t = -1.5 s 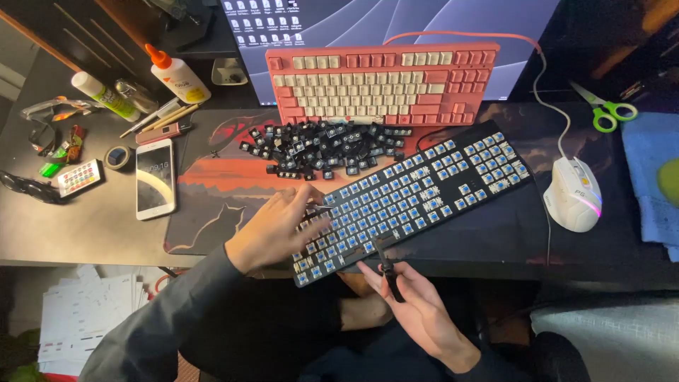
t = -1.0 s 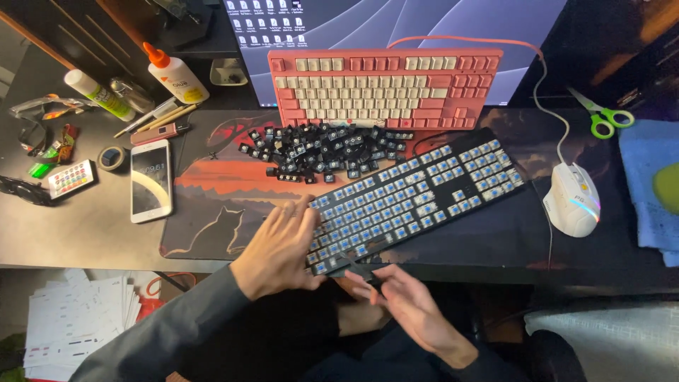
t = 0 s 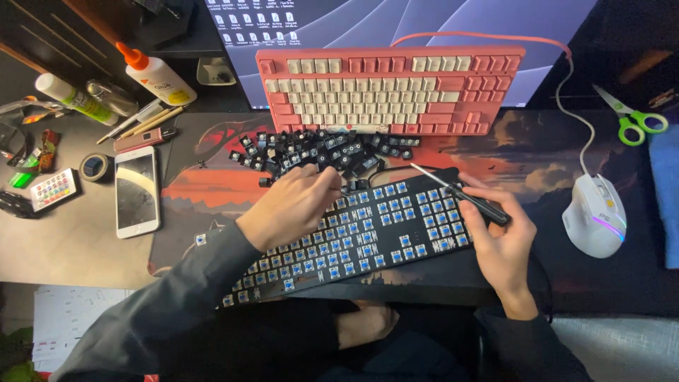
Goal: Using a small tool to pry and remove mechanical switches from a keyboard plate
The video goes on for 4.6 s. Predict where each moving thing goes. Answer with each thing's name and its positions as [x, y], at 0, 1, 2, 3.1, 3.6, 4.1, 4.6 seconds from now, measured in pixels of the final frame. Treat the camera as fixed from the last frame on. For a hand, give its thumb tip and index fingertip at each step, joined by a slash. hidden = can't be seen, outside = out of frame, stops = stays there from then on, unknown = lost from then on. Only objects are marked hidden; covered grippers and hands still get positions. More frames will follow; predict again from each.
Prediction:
black-handled screwdriver: [465, 196] [491, 211] [412, 186] [394, 195] [388, 195] [385, 204] [382, 214]
thin metal tweezers: [342, 189] hidden [374, 190] [378, 193] stops
left hand: [336, 194]/[335, 194] [371, 197]/[371, 187] [380, 190]/[373, 193] [380, 196]/[376, 198] [381, 192]/[371, 194] [380, 195]/[370, 199] [380, 197]/[375, 198]
right hand: [463, 200]/[464, 190] [492, 212]/[493, 208] [403, 192]/[403, 187] [436, 209]/[407, 218] [405, 208]/[396, 225] [409, 207]/[398, 219] [387, 220]/[386, 214]

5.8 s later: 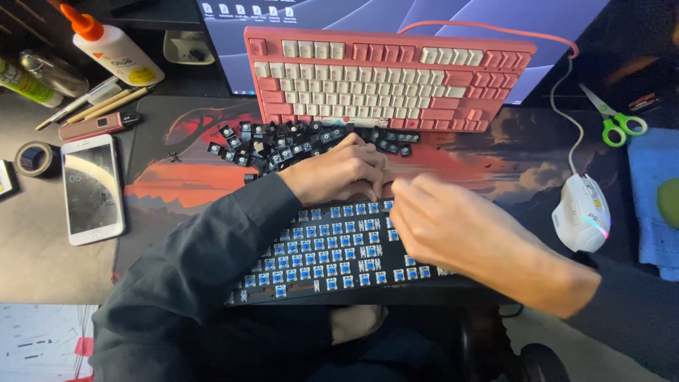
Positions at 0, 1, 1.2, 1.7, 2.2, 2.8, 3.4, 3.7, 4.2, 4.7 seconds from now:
black-handled screwdriver: hidden hidden hidden hidden hidden [405, 220] [394, 213] [409, 219] [454, 228] [495, 237]
thin metal tweezers: [376, 194] [375, 194] [377, 194] [377, 194] [377, 193] [377, 194] [378, 193] [377, 193] [358, 179] [148, 163]
left hand: [378, 198]/[374, 198] [378, 198]/[376, 199] [379, 198]/[374, 199] [378, 197]/[376, 200] [379, 200]/[375, 199] [382, 199]/[376, 200] [379, 200]/[377, 201] [380, 199]/[378, 199] [371, 178]/[364, 181] [134, 153]/[143, 158]
right hand: [422, 208]/[431, 217] [410, 221]/[407, 231] [396, 223]/[430, 218] [416, 211]/[429, 218] [415, 217]/[425, 224] [410, 228]/[401, 227] [421, 219]/[429, 229] [416, 224]/[402, 222] [450, 218]/[434, 216] [499, 247]/[502, 226]

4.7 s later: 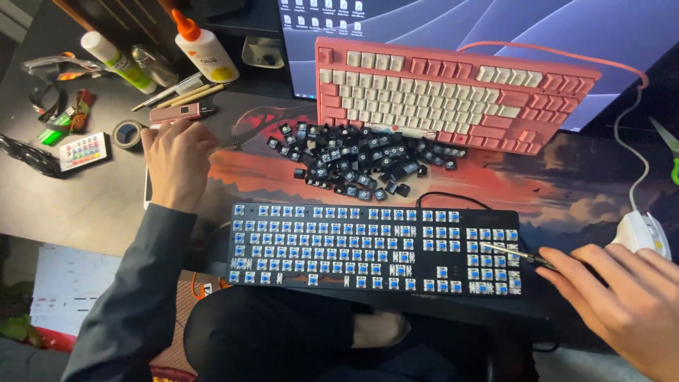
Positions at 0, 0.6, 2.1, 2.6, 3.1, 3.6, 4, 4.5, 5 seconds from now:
black-handled screwdriver: [539, 261] [546, 259] [539, 234] [547, 237] [561, 263] [552, 234] [556, 236] [548, 250] [561, 259]
thin metal tweezers: [215, 150] hidden [457, 203] [459, 191] [215, 148] [218, 152] [280, 211] [379, 304] [377, 305]
left hand: [206, 140]/[212, 145] [271, 154]/[280, 144] [456, 209]/[459, 207] [462, 191]/[461, 192] [205, 144]/[215, 146] [212, 151]/[216, 153] [245, 238]/[274, 232] [381, 308]/[368, 315] [382, 306]/[370, 317]
right hand: [541, 272]/[547, 251] [550, 267]/[562, 244] [538, 241]/[543, 228] [556, 246]/[560, 231] [574, 262]/[579, 258] [551, 244]/[562, 249] [555, 252]/[567, 231] [540, 246]/[554, 239] [555, 252]/[570, 248]

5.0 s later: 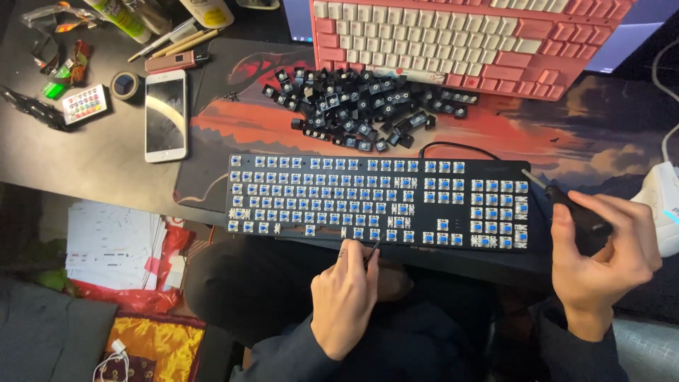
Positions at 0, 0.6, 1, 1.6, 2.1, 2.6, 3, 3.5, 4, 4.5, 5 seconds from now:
black-handled screwdriver: [568, 207] [573, 208] [576, 210] [581, 211] [586, 211] [551, 181] [541, 172] [536, 168] [543, 165] stops
thin metal tweezers: [371, 254] [374, 249] [374, 247] [372, 251] [374, 248] [372, 246] [343, 244] [215, 100] [302, 187] [416, 299] [454, 272]
left hand: [376, 255]/[364, 265] [379, 253]/[368, 263] [377, 254]/[369, 268] [376, 258]/[365, 269] [376, 257]/[368, 270] [371, 256]/[368, 266] [355, 252]/[351, 253] [212, 115]/[203, 103] [199, 100]/[186, 103] [433, 316]/[429, 305] [370, 247]/[381, 210]
right hand: [562, 199]/[579, 195] [572, 204]/[587, 201] [571, 204]/[587, 201] [580, 206]/[595, 203] [585, 208]/[599, 206] [545, 198]/[550, 178] [545, 219]/[544, 169] [542, 217]/[543, 174] [568, 246]/[579, 217] [413, 318]/[416, 294] [447, 280]/[457, 275]

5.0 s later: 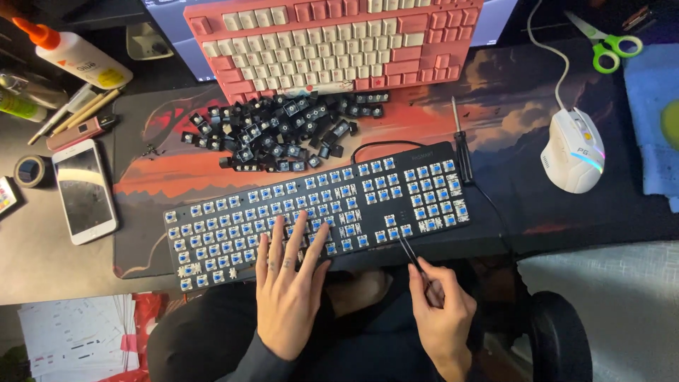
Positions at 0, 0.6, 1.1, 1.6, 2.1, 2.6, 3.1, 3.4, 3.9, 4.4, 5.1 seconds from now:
thin metal tweezers: [415, 261] [414, 262] [412, 263] [409, 260] [361, 216] [168, 151] [167, 148] [263, 157] [445, 233] [438, 230] [433, 227]
left hand: [329, 263]/[327, 225] [326, 263]/[328, 227] [320, 261]/[327, 227] [318, 259]/[328, 227] [311, 264]/[328, 229] [306, 260]/[317, 242] [308, 254]/[317, 244] [332, 261]/[342, 233] [339, 265]/[347, 236] stops
right hand: [411, 270]/[418, 263] [409, 269]/[416, 263] [405, 267]/[412, 261] [403, 266]/[409, 262] [348, 217]/[355, 207] [176, 150]/[178, 151] [169, 148]/[174, 145] [269, 167]/[271, 154] [441, 237]/[444, 229] [431, 232]/[435, 224] [426, 232]/[430, 222]

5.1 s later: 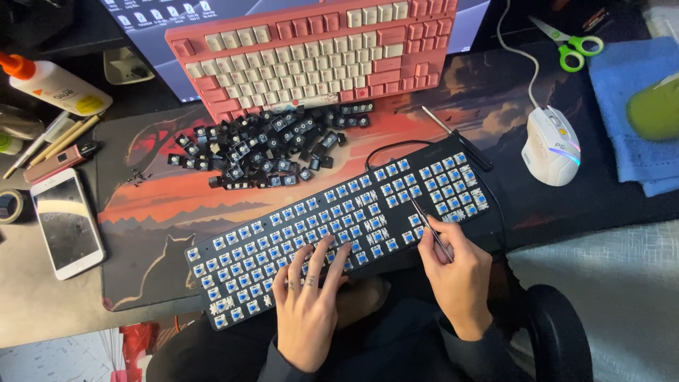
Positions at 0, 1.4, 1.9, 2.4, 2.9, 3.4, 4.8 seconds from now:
left hand: [342, 276]/[347, 246] [340, 276]/[347, 246] [338, 275]/[346, 244] [335, 276]/[346, 245] [338, 274]/[345, 243] [335, 273]/[344, 241] [379, 198]/[391, 192]
right hand: [424, 234]/[427, 224] [424, 234]/[427, 220] [424, 231]/[425, 219] [425, 233]/[426, 216] [424, 229]/[424, 215] [427, 234]/[429, 217] [465, 185]/[465, 170]

